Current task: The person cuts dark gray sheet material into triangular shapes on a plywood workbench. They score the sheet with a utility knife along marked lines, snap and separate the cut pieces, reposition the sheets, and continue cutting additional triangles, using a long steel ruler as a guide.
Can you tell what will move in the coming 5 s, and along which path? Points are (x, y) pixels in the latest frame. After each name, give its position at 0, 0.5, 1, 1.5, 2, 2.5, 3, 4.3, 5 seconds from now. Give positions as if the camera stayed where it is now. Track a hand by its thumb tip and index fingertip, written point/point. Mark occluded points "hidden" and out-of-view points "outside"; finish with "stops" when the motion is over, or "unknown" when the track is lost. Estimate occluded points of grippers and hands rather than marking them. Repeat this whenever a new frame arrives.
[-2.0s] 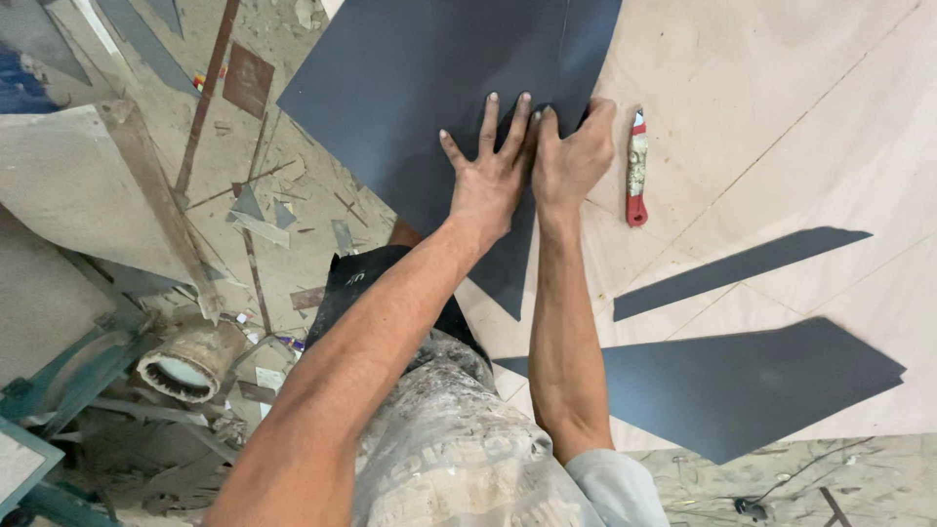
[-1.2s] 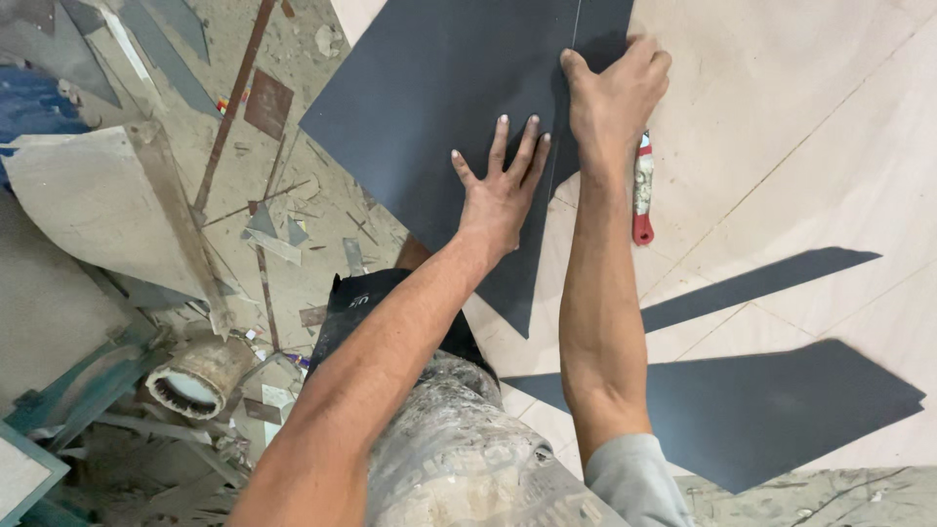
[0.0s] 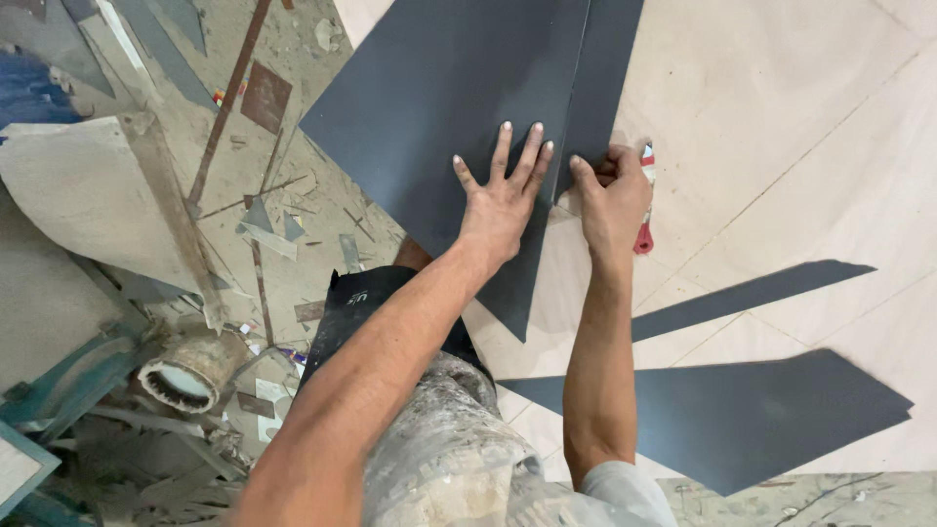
dark gray triangular sheet: (451, 117) (464, 102) (478, 110) (491, 143) (488, 160) (488, 156) (494, 150) stops
long gray offcut strip: (602, 81) (618, 22) outside outside outside outside outside outside (886, 13)
left hand: (505, 229)/(547, 145) (509, 237)/(548, 148) (517, 242)/(544, 163) (531, 64)/outside (534, 43)/outside (527, 58)/outside (524, 82)/outside (520, 85)/outside (524, 84)/outside
right hand: (576, 155)/(601, 141) (577, 83)/(641, 56) (563, 63)/(662, 21) (565, 73)/(654, 36) (598, 5)/(641, 14) outside outside outside outside

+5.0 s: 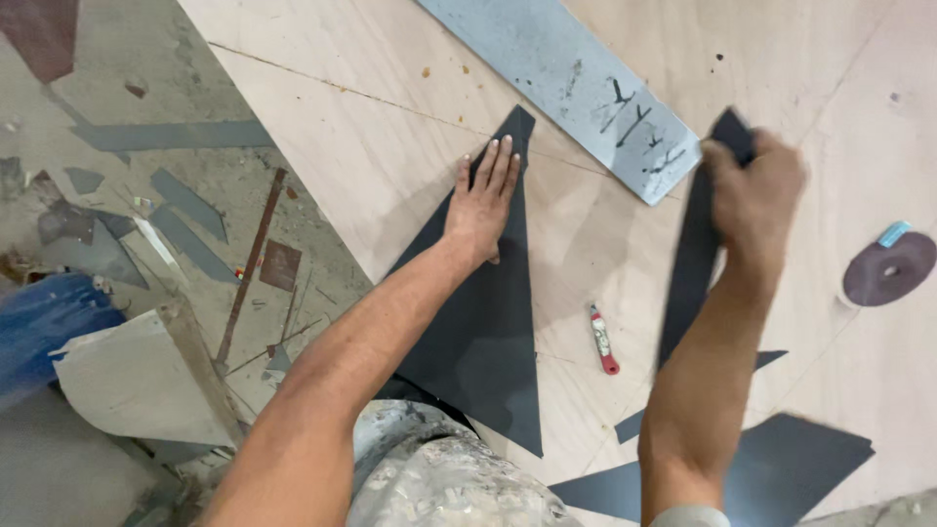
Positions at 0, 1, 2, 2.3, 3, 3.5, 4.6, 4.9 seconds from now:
dark gray triangular sheet: (480, 315) (474, 317) (459, 319) (460, 314) (473, 320) (454, 321) (441, 274) (467, 313)
long gray offcut strip: (697, 242) (758, 211) stops
small gray sheet fragment: hidden (538, 129) (756, 264) stops
left hand: (490, 262)/(514, 154) (489, 266)/(516, 167) (500, 238)/(517, 155) (498, 267)/(513, 161) (499, 273)/(518, 166) (498, 237)/(516, 169) (482, 214)/(510, 125) (489, 251)/(503, 143)
right hand: (705, 151)/(725, 150) (527, 126)/(542, 133) (515, 162)/(531, 146) (524, 155)/(536, 149) (531, 156)/(537, 155) (513, 152)/(531, 157) (510, 109)/(537, 104) (612, 276)/(631, 269)

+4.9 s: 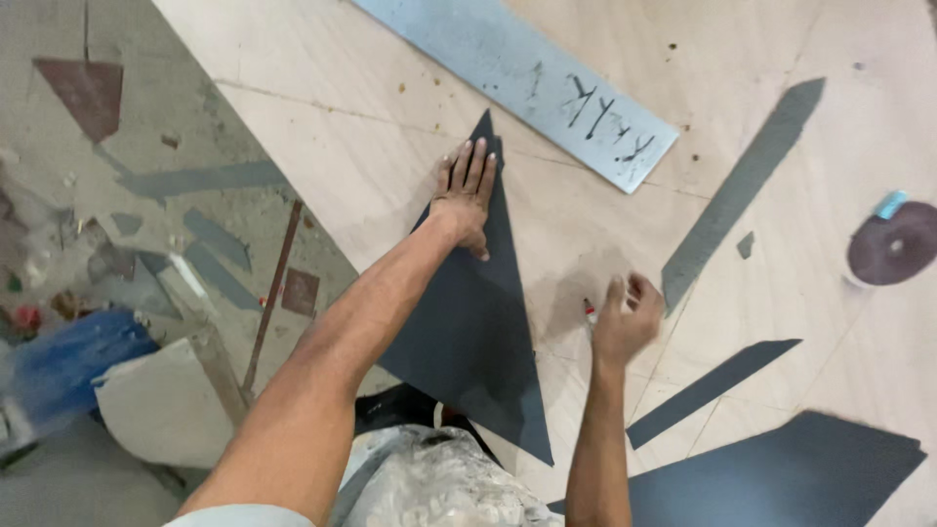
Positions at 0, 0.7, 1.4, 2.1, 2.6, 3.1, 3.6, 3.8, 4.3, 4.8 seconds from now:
dark gray triangular sheet: (466, 322) (477, 329) (493, 335) (481, 328) (486, 324) (473, 331) (514, 271) (514, 281) (481, 304) (448, 334)
red and white utility knife: (590, 312) (505, 166) (520, 177) (555, 202) (566, 161) stops
left hand: (484, 260)/(489, 155) (491, 273)/(504, 171) (495, 272)/(516, 184) (490, 275)/(504, 174) (503, 267)/(511, 169) (508, 273)/(516, 172) (525, 271)/(532, 174) (525, 272)/(534, 176) (518, 267)/(529, 187) (507, 247)/(519, 190)
right hand: (606, 274)/(625, 266) (521, 178)/(526, 191) (520, 186)/(538, 193) (543, 206)/(556, 202) (518, 170)/(519, 155) (528, 161)/(531, 160) (552, 164)/(561, 164) (549, 169)/(558, 170) (538, 174)/(544, 177) (513, 179)/(523, 182)

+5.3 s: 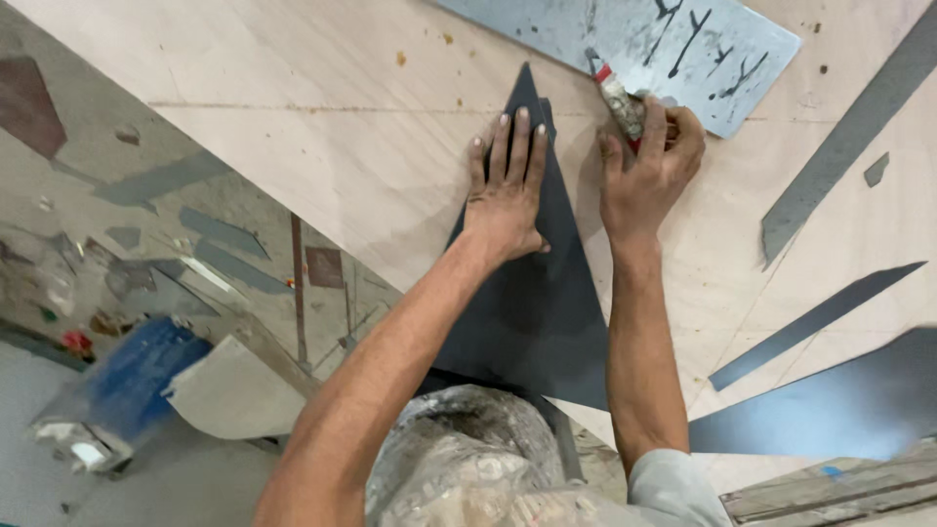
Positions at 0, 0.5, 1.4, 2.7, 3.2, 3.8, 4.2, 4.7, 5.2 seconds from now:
dark gray triangular sheet: (520, 300) (524, 304) (530, 306) (539, 308) (533, 307) (519, 305) (519, 299) (520, 304) (518, 265)
red and white utility knife: (621, 105) (558, 130) (552, 144) (551, 152) (566, 196) (578, 113) (592, 110) stops
left hand: (547, 251)/(537, 129) (541, 252)/(534, 130) (539, 254)/(540, 134) (538, 252)/(553, 142) (529, 249)/(536, 147) (543, 223)/(528, 130) (526, 184)/(534, 143) (533, 176)/(526, 132) (523, 163)/(480, 111)
right hand: (611, 130)/(650, 106) (570, 149)/(573, 143) (551, 150)/(573, 158) (557, 146)/(572, 141) (564, 202)/(590, 202) (583, 129)/(591, 100) (556, 139)/(555, 109) (561, 119)/(564, 92) (560, 85)/(558, 72)

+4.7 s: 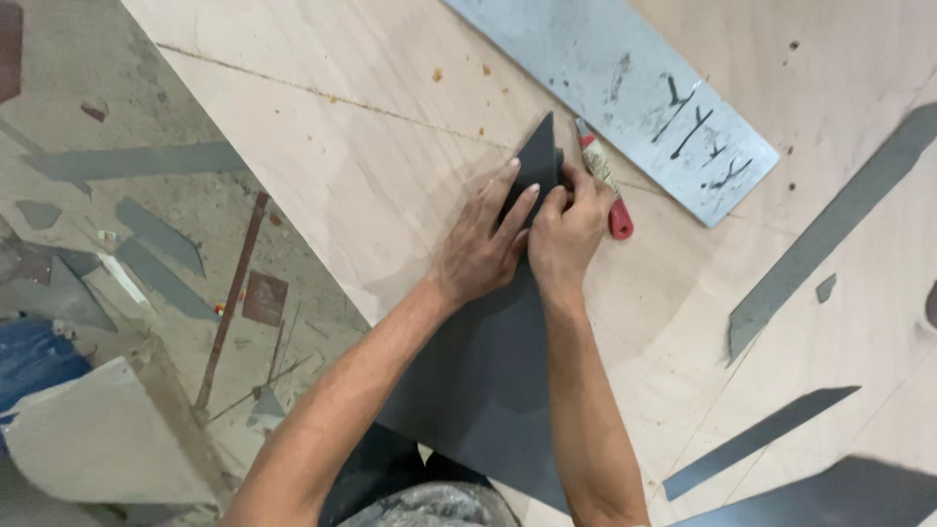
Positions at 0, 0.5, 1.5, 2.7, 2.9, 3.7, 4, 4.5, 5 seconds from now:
dark gray triangular sheet: (490, 359) (493, 320) (500, 338) (496, 340) (497, 342) (489, 354) (506, 346) (507, 335) (493, 340)
dark gray triangular sheet: hidden hidden (577, 237) (575, 209) (577, 212) (573, 347) (570, 289) (529, 335) (511, 355)
left hand: (526, 233)/(531, 187) (520, 217)/(494, 156) (532, 212)/(526, 206) (523, 211)/(508, 212) (524, 212)/(511, 213) (523, 222)/(519, 216) (530, 228)/(529, 217) (512, 214)/(517, 199) (531, 187)/(543, 159)
right hand: (561, 188)/(567, 166) (563, 159)/(563, 149) (609, 182)/(607, 175) (600, 176)/(601, 174) (597, 175)/(595, 166) (599, 188)/(607, 179) (677, 222)/(685, 221) (509, 417)/(541, 419) (534, 455)/(528, 467)

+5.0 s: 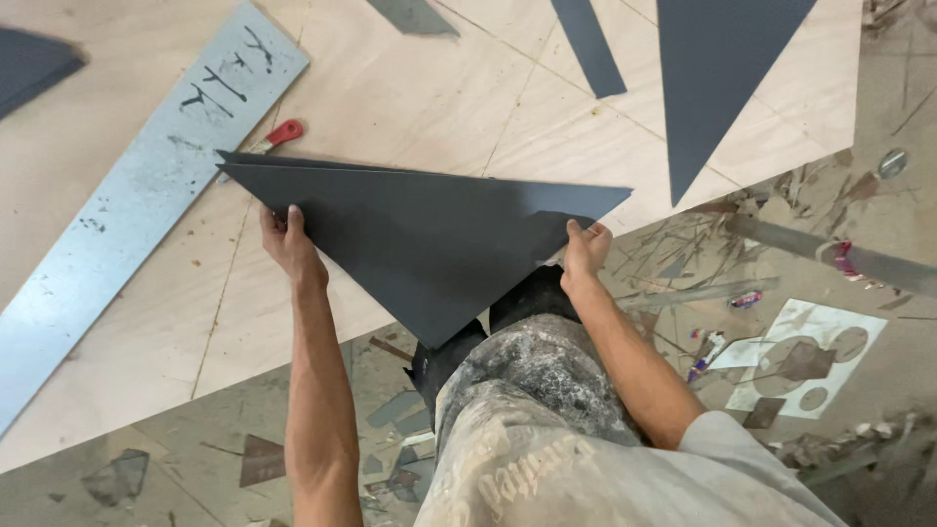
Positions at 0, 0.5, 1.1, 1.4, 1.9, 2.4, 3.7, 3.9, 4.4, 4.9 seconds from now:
dark gray triangular sheet: (432, 234) (395, 217) (373, 226) (329, 189) (383, 92) (158, 163) outside outside outside outside
dark gray triangular sheet: (436, 227) (398, 211) (388, 216) (334, 182) (381, 100) (146, 174) (449, 130) (445, 139) stops
left hand: (289, 196)/(273, 179) (239, 199)/(236, 188) (215, 187)/(223, 172) (94, 85)/outside (283, 250)/(238, 250) (152, 316)/(163, 286) outside outside outside outside
right hand: (575, 206)/(593, 211) (550, 184)/(553, 193) (514, 188)/(533, 133) (505, 173)/(511, 160) (540, 177)/(540, 168) (380, 224)/(382, 202) (444, 206)/(448, 198) (438, 225)/(454, 224) (281, 242)/(289, 233) (107, 109)/outside

